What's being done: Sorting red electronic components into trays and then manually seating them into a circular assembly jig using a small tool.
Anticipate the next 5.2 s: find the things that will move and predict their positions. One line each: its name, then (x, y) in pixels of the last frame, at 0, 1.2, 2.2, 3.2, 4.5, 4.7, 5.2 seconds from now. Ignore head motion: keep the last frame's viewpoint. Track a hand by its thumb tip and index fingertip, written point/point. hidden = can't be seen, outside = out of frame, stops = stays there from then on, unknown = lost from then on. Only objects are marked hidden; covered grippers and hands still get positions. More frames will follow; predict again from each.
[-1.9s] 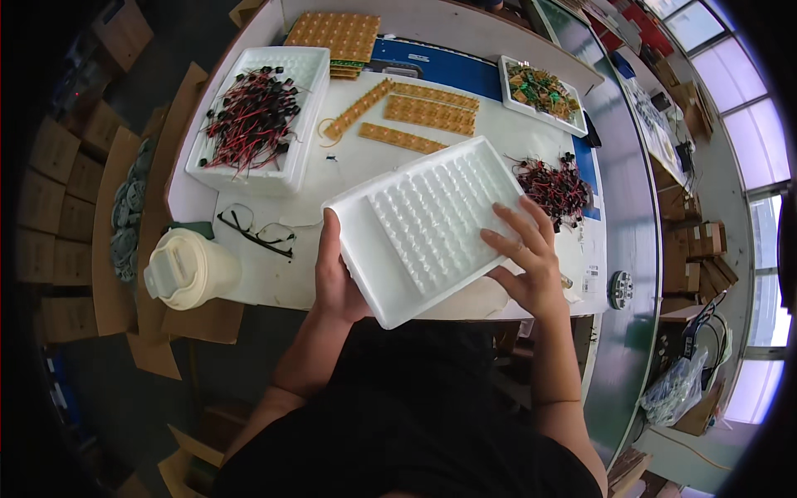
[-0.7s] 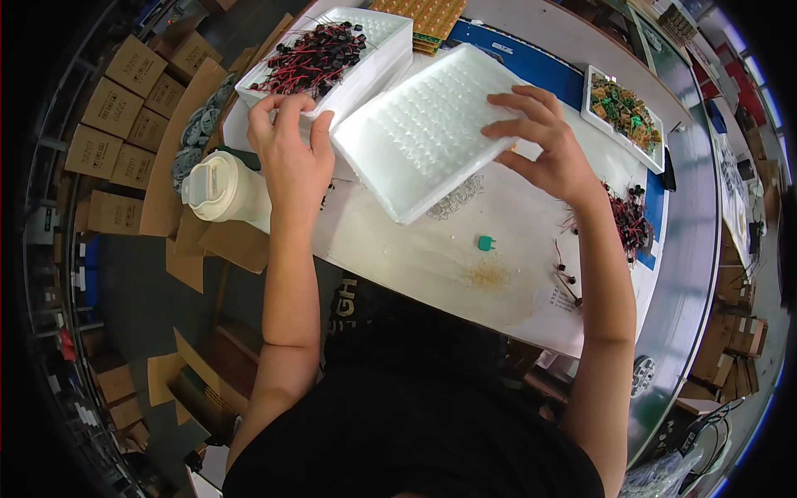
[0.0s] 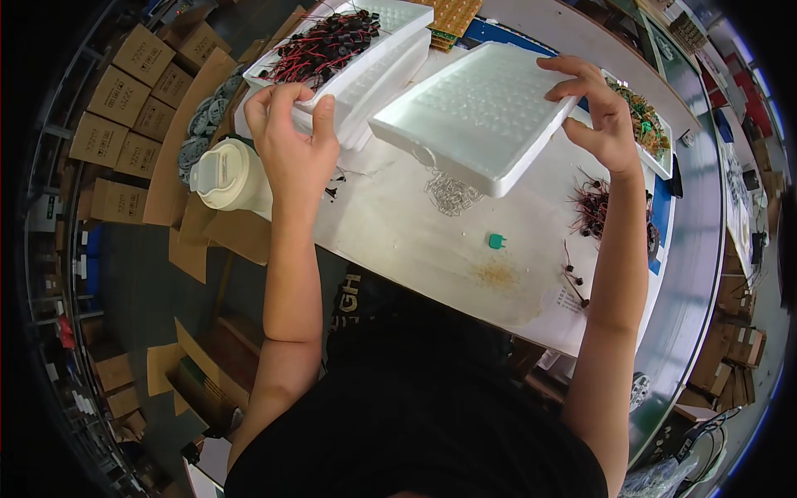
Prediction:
empty white foam tray: (479, 115) (370, 89) (320, 100) hidden hidden hidden hidden
white foam tray of red-wired components: (336, 50) (330, 52) (364, 47) (331, 61) stops
round grey plastic socket housing: (638, 391) hidden hidden (601, 443) (459, 289) (494, 267) (496, 263)
small green plug: (496, 240) (496, 240) (496, 240) (496, 240) (499, 232) (516, 223) (431, 217)
small flat screwdriver: (588, 312) (588, 312) (588, 312) (588, 312) (502, 229) (538, 215) (496, 142)
left hand: (329, 102)/(309, 94) (352, 109)/(304, 86) (405, 129)/(321, 103) (403, 270)/(422, 257) (451, 334)/(474, 269) (488, 308)/(494, 239) (444, 227)/(448, 202)
right hand: (568, 130)/(552, 104) (393, 21)/(416, 1) outside (587, 437)/(605, 460) (507, 241)/(512, 226) (516, 239)/(524, 216) (491, 162)/(504, 163)

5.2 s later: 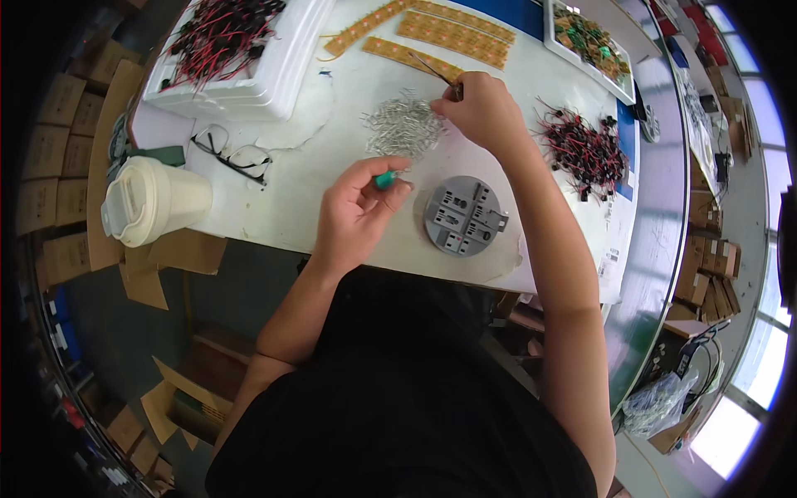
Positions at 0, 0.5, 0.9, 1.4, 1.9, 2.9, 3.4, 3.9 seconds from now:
round grey plastic socket housing: (463, 215) (463, 215) (463, 215) (463, 215) (470, 220) (468, 221) (477, 223) (475, 224)
small green plug: (385, 181) (431, 192) (445, 207) (454, 213) (450, 204) (440, 199) (451, 198) (453, 200)
small flat screwdriver: (445, 81) (545, 99) (535, 170) (501, 168) (485, 221) (470, 219) (498, 199) (498, 209)
left hand: (401, 187)/(401, 158) (430, 205)/(433, 176) (447, 219)/(450, 189) (452, 225)/(459, 195) (447, 219)/(456, 190) (441, 212)/(449, 190) (449, 209)/(454, 190) (452, 214)/(457, 193)
right hand: (441, 104)/(456, 103) (515, 119)/(516, 112) (513, 195)/(515, 186) (485, 197)/(493, 184) (494, 219)/(486, 198) (491, 215)/(485, 204) (491, 209)/(487, 195) (500, 210)/(494, 195)

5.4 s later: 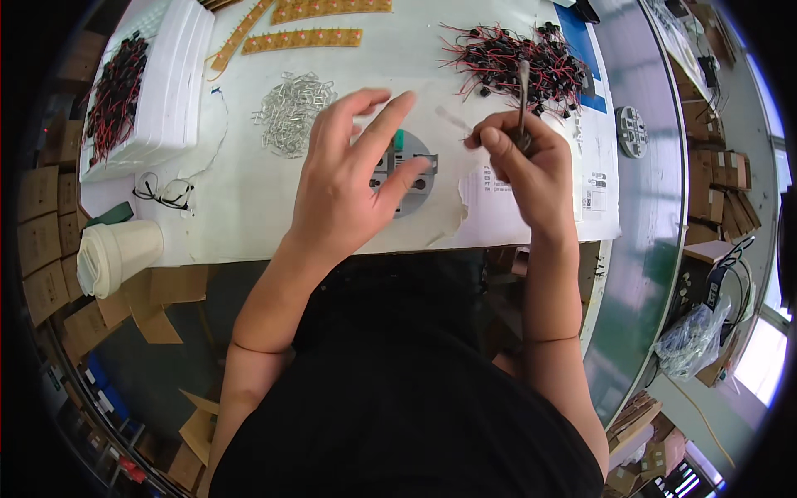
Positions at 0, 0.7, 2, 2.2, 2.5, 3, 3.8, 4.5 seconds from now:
small green plug: (398, 139) (398, 139) (412, 152) (410, 148) (402, 143) (406, 144) (399, 142) (399, 142)
small flat screwdriver: (522, 112) (482, 200) (444, 233) (495, 191) (484, 191) (500, 195) (498, 212) (475, 211)
black buzzer with red wires: (471, 142) (441, 190) (427, 197) (428, 188) stops
left hand: (414, 152)/(413, 101) (400, 197)/(396, 200) (385, 218)/(417, 137) (394, 223)/(414, 136) (394, 215)/(403, 130) (399, 219)/(403, 128) (413, 196)/(413, 189) (394, 190)/(389, 187)
right hand: (479, 132)/(480, 133) (434, 195)/(439, 175) (438, 217)/(434, 191) (474, 167)/(452, 169) (489, 152)/(451, 177) (456, 158)/(458, 165) (431, 202)/(434, 183) (444, 197)/(439, 180)

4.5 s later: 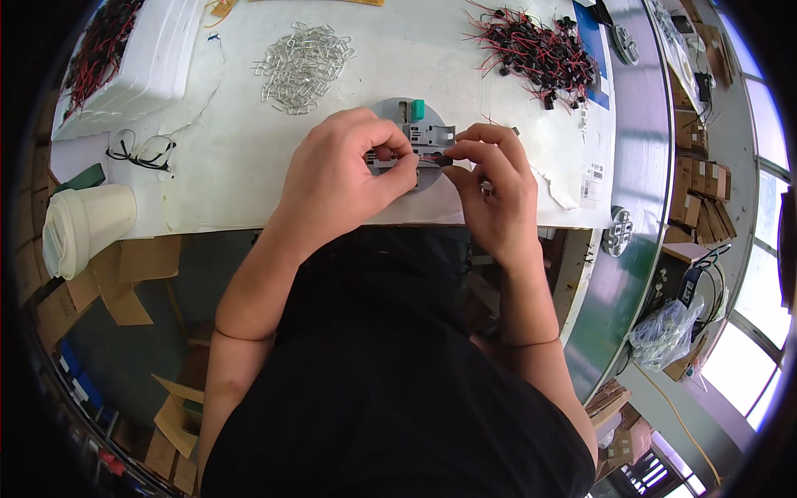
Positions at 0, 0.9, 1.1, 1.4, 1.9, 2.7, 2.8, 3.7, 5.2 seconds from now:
round grey plastic socket housing: (408, 142) (411, 166) (421, 151) (407, 134) (418, 128) (418, 132) stops
round grey plastic socket housing: (618, 232) (618, 232) (618, 232) (618, 232) (618, 263) (569, 148) stops
small green plug: (417, 110) (423, 130) (425, 119) hidden hidden hidden hidden hidden hidden
small flat screwdriver: (487, 188) (431, 248) (477, 209) (546, 150) (502, 146) (426, 144) (426, 145) (423, 144) (417, 142)
black buzzer with red wires: (442, 159) (433, 178) (438, 170) hidden hidden hidden hidden hidden hidden
left hand: (405, 159)/(399, 155) (403, 203)/(432, 106) (415, 194)/(442, 98) (403, 176)/(407, 100) (378, 181)/(376, 96) (412, 191)/(393, 85) stops
right hand: (453, 171)/(453, 153) (439, 212)/(438, 186) (503, 179)/(493, 162) (529, 152)/(524, 144) (602, 262)/(620, 257) (450, 157)/(462, 155) (450, 153)/(463, 152) (442, 152)/(456, 150) (468, 159)/(453, 153)

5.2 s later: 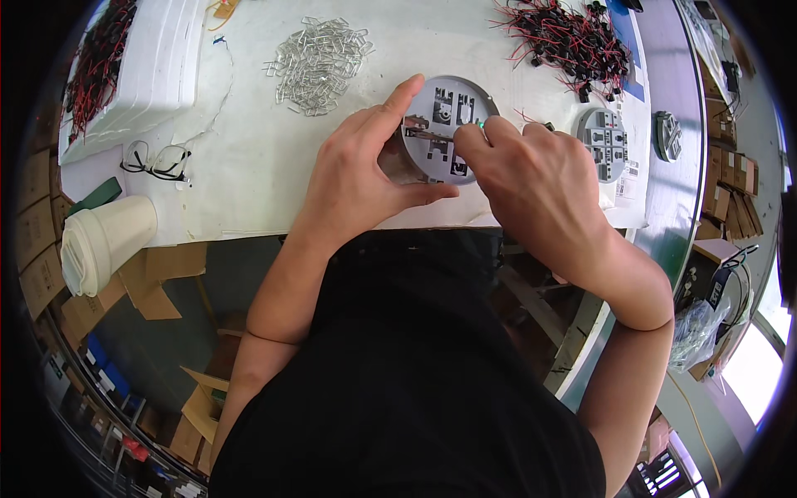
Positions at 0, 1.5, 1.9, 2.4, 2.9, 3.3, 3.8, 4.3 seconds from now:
round grey plastic socket housing: (448, 129) (693, 244) stops
round grey plastic socket housing: (667, 136) (673, 144) (437, 159) (428, 171) (446, 163) stops
small green plug: hidden (379, 126) (399, 113) (400, 128) (415, 120) (413, 121) (414, 121) (400, 114)
small flat screwdriver: (446, 138) hidden (508, 91) (416, 31) (515, 50) (519, 46) (499, 63) (530, 80)
small bunch of metal spring clips: (352, 59) (352, 59) (352, 59) (376, 57) (405, 53) stops
left hand: (446, 192)/(421, 75) (388, 160)/(400, 134) (426, 201)/(425, 110) (420, 213)/(424, 139) (430, 210)/(437, 136) (431, 211)/(433, 137) (430, 212)/(435, 136) (426, 209)/(420, 121)
right hand: (500, 157)/(485, 151) (653, 141)/(675, 145) (452, 131)/(435, 73) (400, 48)/(392, 36) (490, 71)/(491, 67) (505, 70)/(508, 61) (498, 84)/(506, 76) (506, 101)/(502, 87)

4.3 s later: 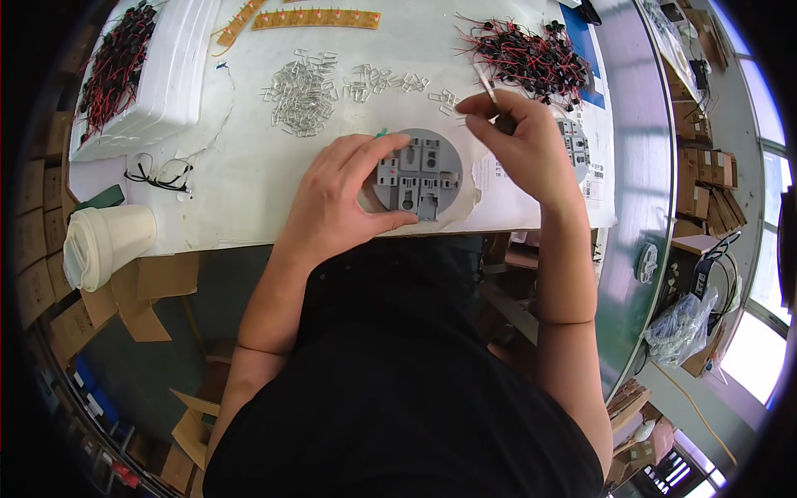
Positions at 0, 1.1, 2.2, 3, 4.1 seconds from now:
small green plug: (381, 134) (384, 127) (328, 142) (415, 135) (427, 136)
small flat screwdriver: (493, 100) (440, 95) (448, 213) (432, 215) (503, 192)
black buzzer with red wires: (511, 139) (511, 139) (511, 139) (511, 139) (438, 185)
left hand: (406, 219)/(398, 140) (411, 214)/(404, 127) (377, 175)/(357, 109) (419, 152)/(415, 126) (418, 188)/(417, 172)
right hand: (472, 120)/(470, 108) (430, 132)/(437, 114) (432, 182)/(435, 149) (438, 178)/(440, 154) (435, 197)/(436, 175)

